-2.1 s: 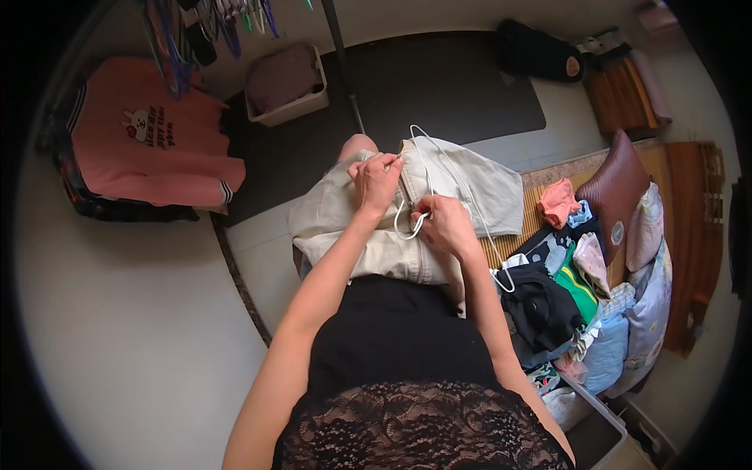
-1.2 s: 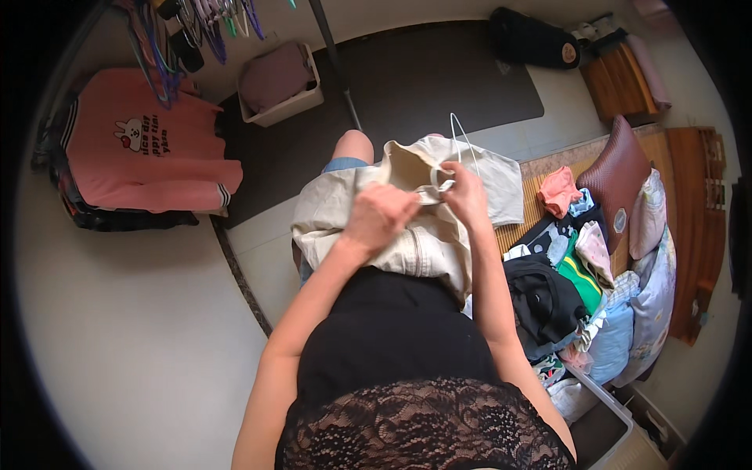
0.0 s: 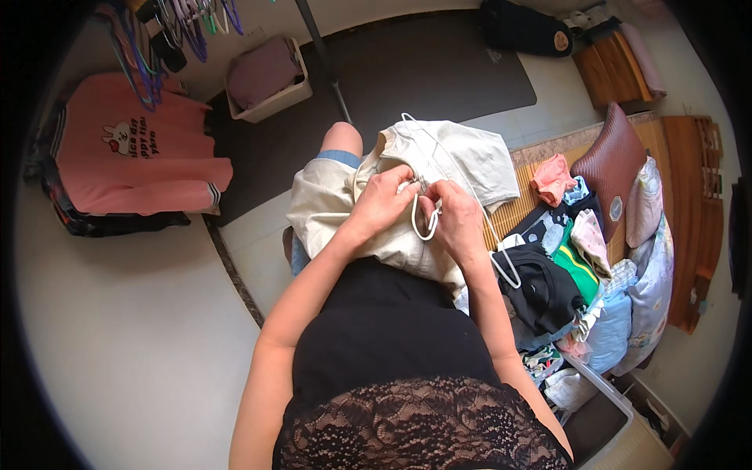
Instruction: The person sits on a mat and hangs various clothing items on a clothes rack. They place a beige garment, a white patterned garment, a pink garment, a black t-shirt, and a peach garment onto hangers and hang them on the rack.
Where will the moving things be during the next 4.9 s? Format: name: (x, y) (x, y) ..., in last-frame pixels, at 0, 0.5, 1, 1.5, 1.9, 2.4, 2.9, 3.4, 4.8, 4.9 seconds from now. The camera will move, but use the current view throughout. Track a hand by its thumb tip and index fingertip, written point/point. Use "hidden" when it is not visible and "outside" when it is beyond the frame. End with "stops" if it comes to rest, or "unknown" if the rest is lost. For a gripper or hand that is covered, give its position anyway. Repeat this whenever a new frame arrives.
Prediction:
beige zip jacket: (399, 200) (404, 204) (398, 207) (400, 201) (391, 189) (430, 164) (409, 208) (399, 199) (387, 206) (395, 210)
white hanger: (456, 197) (475, 233) (439, 152) (441, 130) (483, 107) (603, 237) (507, 200) (455, 211) (422, 188) (421, 186)
left hand: (416, 186)/(411, 178) (410, 172)/(415, 170) (391, 201)/(387, 190) (368, 167)/(360, 159) (319, 142)/(325, 127) (306, 122)/(322, 82) (329, 184)/(322, 163) (326, 181)/(321, 177) (352, 168)/(338, 170) (361, 173)/(343, 177)
right hand: (425, 200)/(434, 197) (435, 199)/(443, 194) (396, 170)/(401, 152) (413, 153)/(425, 138) (481, 113)/(481, 104) (569, 249)/(573, 235) (507, 217)/(515, 194) (477, 224)/(475, 214) (406, 189)/(406, 184) (405, 189)/(409, 183)

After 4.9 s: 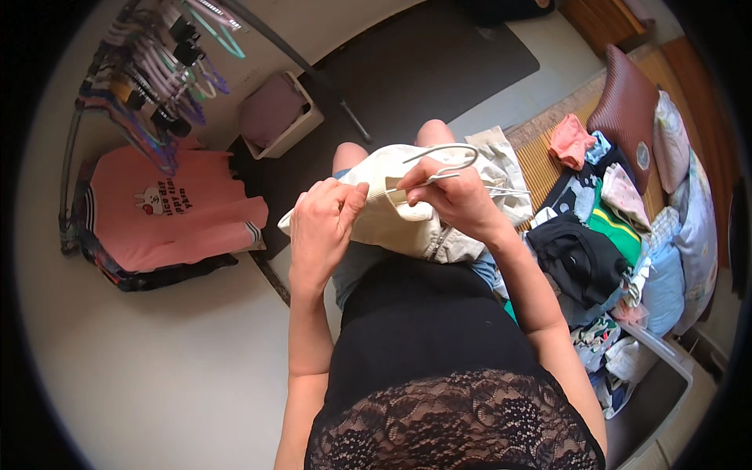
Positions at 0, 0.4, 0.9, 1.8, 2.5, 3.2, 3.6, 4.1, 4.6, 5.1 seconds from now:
beige zip jacket: (405, 214) (416, 209) (410, 204) (400, 201) (306, 99) (299, 146) (301, 124) (297, 144) (310, 120) (315, 128)
white hanger: (423, 186) (431, 169) (397, 137) (349, 142) (238, 76) (235, 126) (261, 111) (235, 123) (325, 32) (264, 117)
left hand: (364, 188)/(352, 194) (362, 191)/(359, 185) (341, 162)/(341, 153) (303, 164)/(306, 152) (196, 131)/(186, 113) (232, 146)/(227, 128) (259, 139)/(250, 132) (244, 153)/(233, 143) (234, 187)/(233, 184) (281, 122)/(270, 109)
right hand: (409, 193)/(410, 186) (412, 183)/(418, 176) (455, 160)/(468, 139) (479, 154)/(478, 141) (449, 4)/(459, 2) (376, 82)/(382, 82) (318, 66)/(298, 44) (220, 85)/(246, 87) outside/(317, 6) (248, 74)/(255, 84)

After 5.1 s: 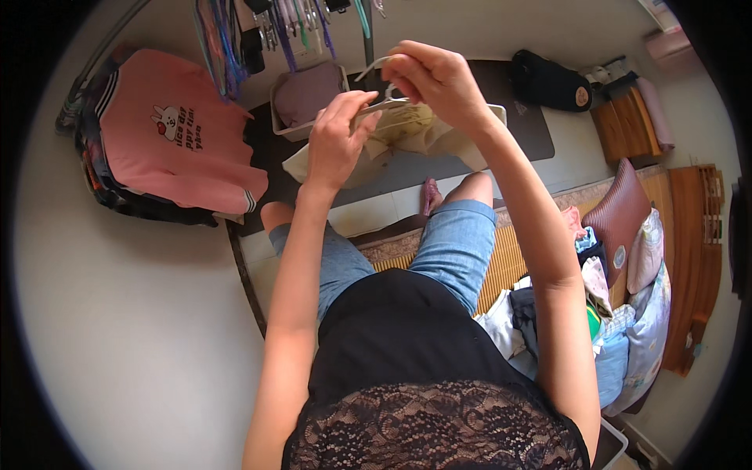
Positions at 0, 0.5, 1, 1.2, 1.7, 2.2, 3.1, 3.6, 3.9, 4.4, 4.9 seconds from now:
beige zip jacket: (399, 135) (354, 158) (342, 154) (328, 152) (297, 177) (234, 118) (197, 115) (192, 119) stops
white hanger: (388, 103) (303, 106) (275, 122) (262, 112) (175, 103) (102, 76) (94, 88) (95, 81) (95, 81) (95, 81) hidden
teal hanger: (363, 19) (363, 19) (363, 19) (363, 19) (363, 19) (363, 19) (363, 19) (206, 16) (204, 24) (172, 29) (306, 157)
left hand: (377, 115)/(372, 97) (317, 102)/(321, 107) (292, 122)/(295, 127) (279, 114)/(285, 119) (186, 115)/(179, 105) (153, 125)/(146, 116) (138, 164)/(121, 147) (224, 81)/(214, 72) (234, 75)/(238, 70) (212, 76)/(215, 65) (395, 211)/(398, 197)
right hand: (394, 59)/(387, 70) (457, 137)/(443, 128) (421, 137)/(406, 113) (384, 148)/(377, 138) (241, 167)/(244, 162) (149, 108)/(156, 103) (134, 140)/(134, 118) (208, 69)/(200, 48) (215, 72)/(220, 43) (212, 72)/(220, 48) (398, 193)/(389, 183)

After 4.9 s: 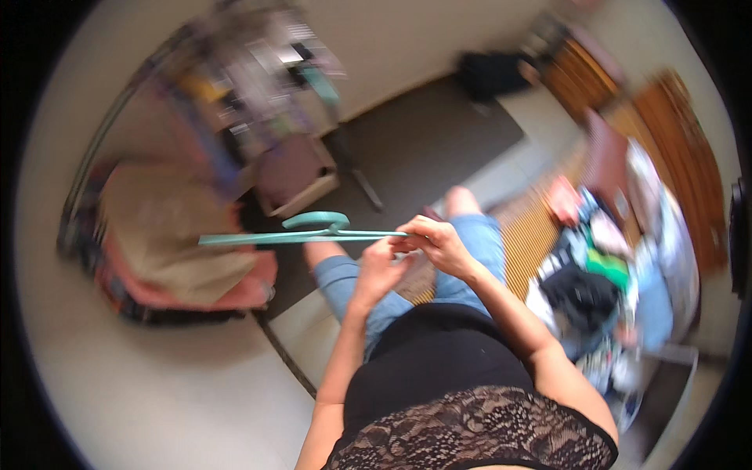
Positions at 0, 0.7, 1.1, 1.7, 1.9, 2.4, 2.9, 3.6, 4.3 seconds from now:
teal hanger: (311, 235) (546, 217) (629, 267) (630, 304) (619, 305) (612, 295) (693, 258) (651, 294) (625, 275)
white jacket with pink pattern: hidden hidden hidden hidden hidden (633, 319) (680, 268) (637, 228) (628, 217)
sheer peach garment: hidden (630, 328) (630, 328) (630, 328) (630, 328) (638, 330) (652, 306) (637, 277) (620, 237)
left hand: (411, 254)/(409, 241) (548, 246)/(552, 232) (584, 286)/(591, 277) (562, 286)/(565, 275) (563, 287)/(565, 277) (572, 280)/(578, 270) (610, 248)/(620, 231) (596, 253)/(597, 222) (589, 242)/(587, 235)
right hand: (408, 238)/(397, 232) (529, 273)/(527, 265) (605, 295)/(613, 283) (632, 312)/(635, 312) (624, 321)/(636, 328) (624, 307)/(619, 309) unknown

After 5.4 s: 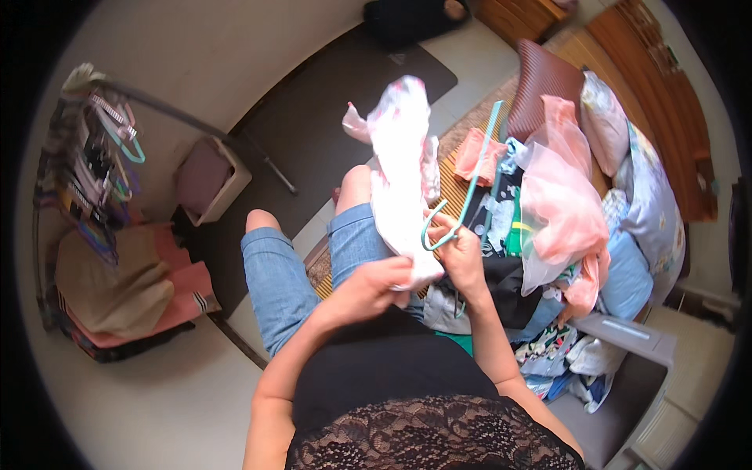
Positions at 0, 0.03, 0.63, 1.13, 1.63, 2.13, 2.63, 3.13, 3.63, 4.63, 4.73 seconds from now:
teal hanger: (468, 206) (455, 198) (569, 180) (522, 131) (428, 218) (454, 241) (384, 202) (429, 190) outside (407, 172) (403, 164)
white jacket with pink pattern: (402, 176) (392, 183) (442, 209) (371, 176) (342, 267) (347, 258) (343, 262) (353, 253) (239, 99) (350, 184) (349, 183)
left hand: (398, 288)/(417, 280) (404, 295)/(423, 290) (388, 200)/(363, 158) (177, 134)/(181, 117) (298, 289)/(298, 270) (336, 199)/(331, 202) (340, 281)/(330, 284) (347, 233)/(348, 230) (120, 78)/(139, 68) (381, 220)/(373, 197) (377, 219)/(374, 204)
right hand: (434, 236)/(430, 216) (424, 237)/(422, 216) (545, 243)/(565, 192) (537, 175)/(551, 157) (457, 249)/(457, 230) (479, 241)/(464, 239) (372, 223)/(392, 211) (415, 224)/(414, 212) outside (420, 189)/(425, 195) (429, 180)/(429, 183)

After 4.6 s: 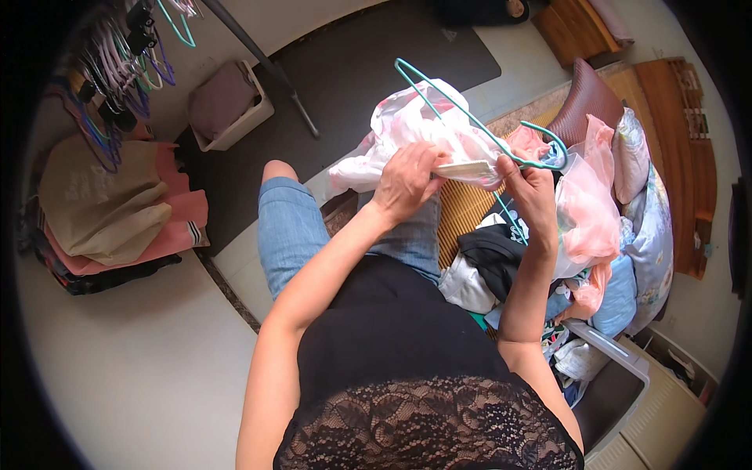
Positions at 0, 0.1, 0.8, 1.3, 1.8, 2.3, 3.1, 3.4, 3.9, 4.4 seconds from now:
teal hanger: (488, 141) (491, 133) (492, 146) (426, 192) (424, 184) (467, 195) (568, 183) (542, 196) (536, 179) (466, 192)
white jacket with pink pattern: (423, 135) (425, 134) (405, 205) (400, 203) (395, 203) (391, 202) (422, 156) (434, 166) (422, 154) (410, 139)
left hand: (439, 180)/(443, 155) (436, 178)/(441, 162) (395, 207)/(395, 188) (408, 188)/(413, 179) (417, 189)/(418, 189) (420, 182)/(416, 177) (337, 166)/(350, 152) (368, 231)/(364, 211) (326, 147)/(329, 143) (356, 149)/(354, 144)
right hand: (499, 160)/(496, 168) (514, 154)/(509, 158) (490, 169)/(485, 167) (414, 209)/(422, 204) (418, 212)/(423, 211) (462, 206)/(460, 205) (557, 194)/(558, 182) (545, 209)/(547, 199) (539, 198)/(543, 185) (492, 196)/(483, 187)

